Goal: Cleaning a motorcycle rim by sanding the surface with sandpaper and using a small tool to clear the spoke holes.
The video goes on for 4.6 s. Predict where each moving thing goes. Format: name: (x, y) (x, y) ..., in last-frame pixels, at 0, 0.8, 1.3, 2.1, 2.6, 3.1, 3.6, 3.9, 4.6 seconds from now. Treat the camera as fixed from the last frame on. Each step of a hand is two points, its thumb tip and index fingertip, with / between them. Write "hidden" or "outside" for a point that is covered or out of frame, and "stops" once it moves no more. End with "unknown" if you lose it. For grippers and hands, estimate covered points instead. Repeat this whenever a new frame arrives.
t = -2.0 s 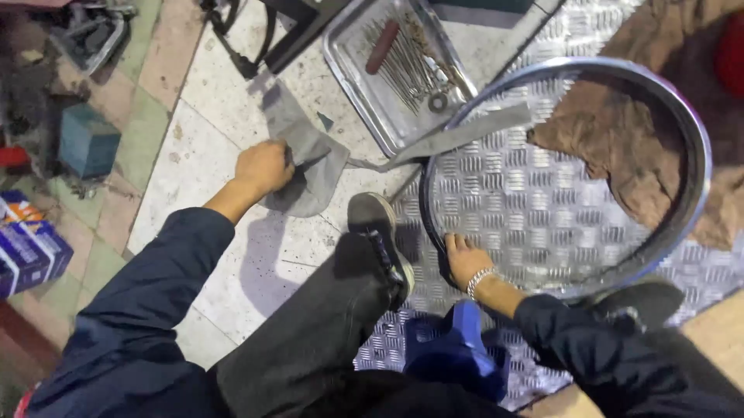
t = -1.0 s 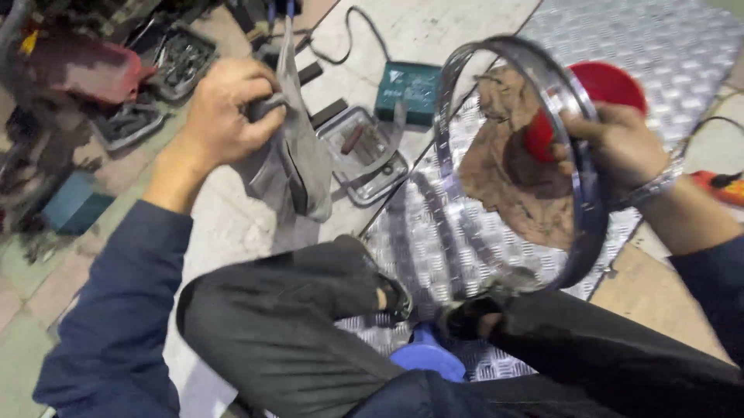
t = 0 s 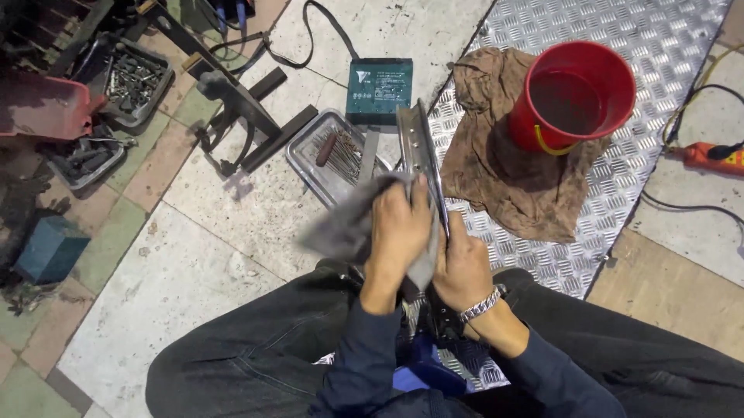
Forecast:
chrome motorcycle rim: (422, 192) (443, 190) (459, 140) (444, 149) (473, 161) (473, 162) (488, 132) (526, 78) (571, 92)
grey cloth: (363, 226) (402, 162) (469, 251) (440, 271) (438, 209) (275, 236) (214, 280) stops
folded reddish-brown sandpaper: (327, 149) (327, 149) (327, 149) (327, 149) (327, 149) (327, 149) (327, 149) (327, 147) outside
left hand: (430, 178)/(423, 205) (420, 114)/(422, 113) (456, 160)/(491, 153) (470, 225)/(469, 205) (433, 256)/(443, 241) (280, 217)/(273, 223) (332, 163)/(325, 159) (327, 161)/(318, 152) (603, 26)/(613, 10)
right hand: (438, 230)/(440, 222) (447, 217)/(454, 219) (494, 174)/(509, 133) (484, 125)/(477, 78) (519, 96)/(526, 109) (513, 86)/(519, 102) (513, 78)/(504, 84) (551, 63)/(537, 72) (640, 8)/(599, 3)

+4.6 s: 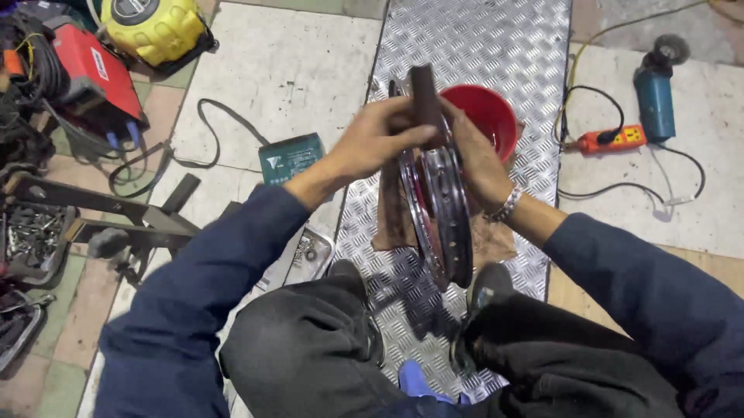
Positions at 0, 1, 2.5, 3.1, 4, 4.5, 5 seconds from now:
chrome motorcycle rim: (432, 186) (436, 133) (436, 132) (432, 127) (425, 128) (428, 127) (432, 133)
folded reddish-brown sandpaper: (425, 99) (514, 151) (468, 125) (473, 170) hidden hidden hidden
left hand: (432, 133)/(440, 109) (449, 149)/(443, 154) (436, 114)/(443, 101) (434, 100)/(417, 105) (443, 113)/(433, 120) (449, 112)/(437, 118) (457, 134)/(441, 139)
right hand: (454, 116)/(430, 98) (494, 176)/(488, 161) (466, 129)/(468, 125) (470, 208)/(470, 199) (454, 228)/(455, 198) (456, 222)/(449, 196) (464, 222)/(458, 202)

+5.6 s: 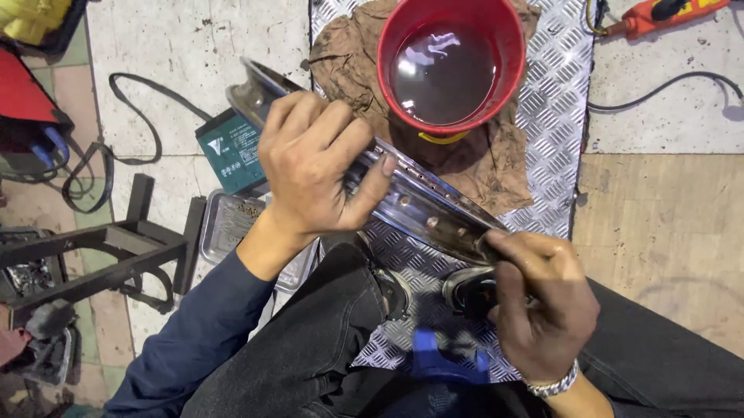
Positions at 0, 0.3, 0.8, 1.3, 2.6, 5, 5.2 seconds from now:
chrome motorcycle rim: (378, 174) (375, 171) (344, 165) (333, 161) (322, 163) (423, 141) (404, 159)
folded reddish-brown sandpaper: (488, 246) (481, 240) (485, 238) (494, 241) (495, 242) (400, 185) (400, 185)
left hand: (387, 160)/(361, 150) (393, 154)/(364, 150) (408, 167)/(381, 148) (424, 174)/(382, 159) (412, 174)/(374, 164) (449, 138)/(463, 142) (472, 181)/(460, 140)
right hand: (507, 263)/(502, 238) (477, 232)/(474, 224) (461, 220)/(482, 219) (466, 231)/(482, 226) (463, 226)/(482, 228) (321, 281)/(318, 275) (293, 287)/(289, 276)

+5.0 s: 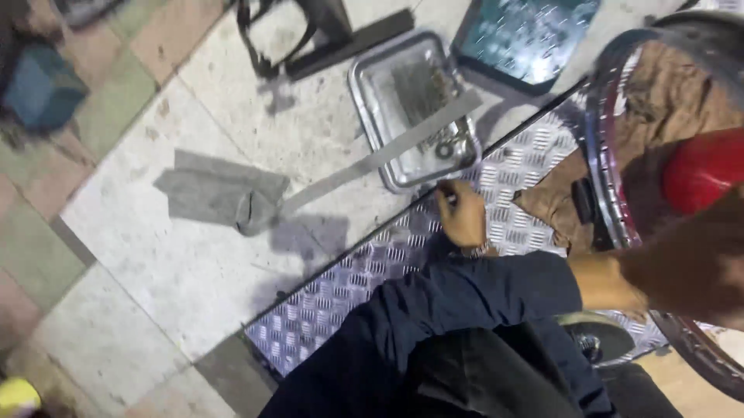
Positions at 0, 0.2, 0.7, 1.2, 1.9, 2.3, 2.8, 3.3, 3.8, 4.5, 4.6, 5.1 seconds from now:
chrome motorcycle rim: (686, 192) (659, 189) (536, 238) (534, 132) outside outside outside outside outside outside outside outside
left hand: (714, 215)/(734, 234) (738, 278)/outside unknown
right hand: (445, 196)/(445, 188) (442, 180)/(442, 167) (486, 184)/(491, 147) (535, 192)/(549, 141) outside outside outside outside outside outside outside outside

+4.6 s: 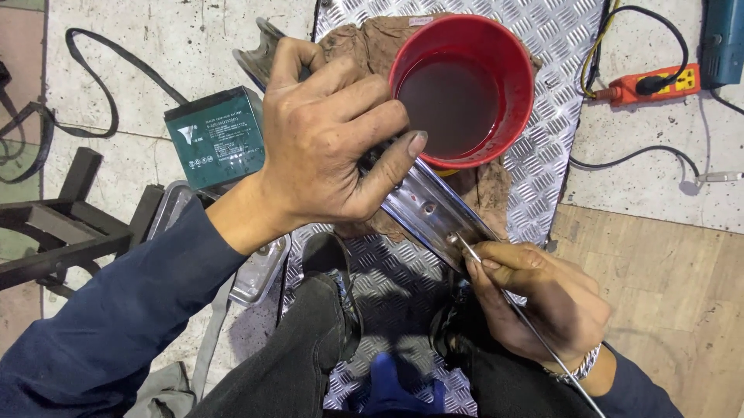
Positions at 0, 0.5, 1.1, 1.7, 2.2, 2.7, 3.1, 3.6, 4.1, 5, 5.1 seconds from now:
chrome motorcycle rim: (384, 174) (389, 181) (382, 178) (383, 178) (376, 191) (390, 199) (385, 200) (390, 202) stops
thin metal spoke tool: (532, 327) (564, 337) (536, 331) (532, 329) (544, 345) (510, 350) (499, 353) (502, 352) (493, 360) stops
left hand: (420, 127)/(391, 132) (427, 136)/(395, 139) (419, 129)/(389, 131) (421, 131)/(386, 137) (386, 153)/(359, 155) (352, 182)/(330, 185) (345, 190)/(326, 186) (350, 183)/(329, 183) (353, 186)/(333, 189) (349, 193)/(325, 194) (345, 194)/(324, 195)
right hand: (472, 265)/(493, 280) (480, 275)/(508, 293) (471, 264)/(495, 279) (474, 266)/(496, 283) (454, 295)/(475, 300) (432, 313)/(441, 304) (424, 314)/(439, 307) (425, 306)/(440, 306) (420, 312)/(436, 310) (419, 308)/(432, 307) (421, 312)/(435, 314)

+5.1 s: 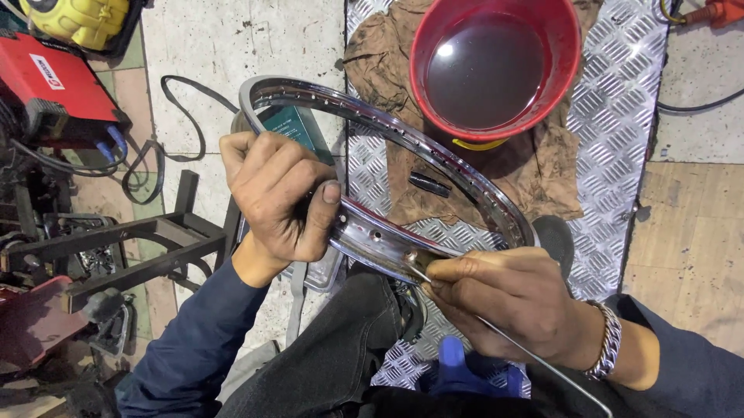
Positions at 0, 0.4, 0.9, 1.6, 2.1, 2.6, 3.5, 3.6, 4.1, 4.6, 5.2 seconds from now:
chrome motorcycle rim: (387, 192) (387, 192) (385, 192) (373, 183) (442, 145) (355, 177) (342, 181) (334, 180) (324, 164) (331, 160) (334, 158)
folded reddish-brown sandpaper: (430, 185) (430, 185) (430, 185) (430, 185) (430, 185) (324, 187) (297, 286) (289, 280) (294, 289) (302, 282) (299, 287)
thin metal spoke tool: (511, 339) (512, 339) (508, 338) (608, 323) (587, 287) (453, 301) (390, 290) (385, 294) stops
left hand: (330, 187)/(326, 189) (331, 185)/(324, 188) (328, 181)/(321, 186) (335, 171)/(338, 167) (388, 155)/(383, 164) (328, 202)/(323, 168) (302, 266)/(292, 282) (297, 259)/(286, 273) (299, 270)/(297, 300) (307, 269)/(307, 293) (305, 270)/(306, 297)
right hand: (430, 292)/(446, 294) (429, 290)/(450, 294) (428, 287)/(449, 292) (476, 294)/(473, 278) (487, 220)/(494, 185) (366, 280)/(367, 263) (345, 250)/(322, 237) (338, 257)/(319, 239) (329, 270)/(313, 243) stops

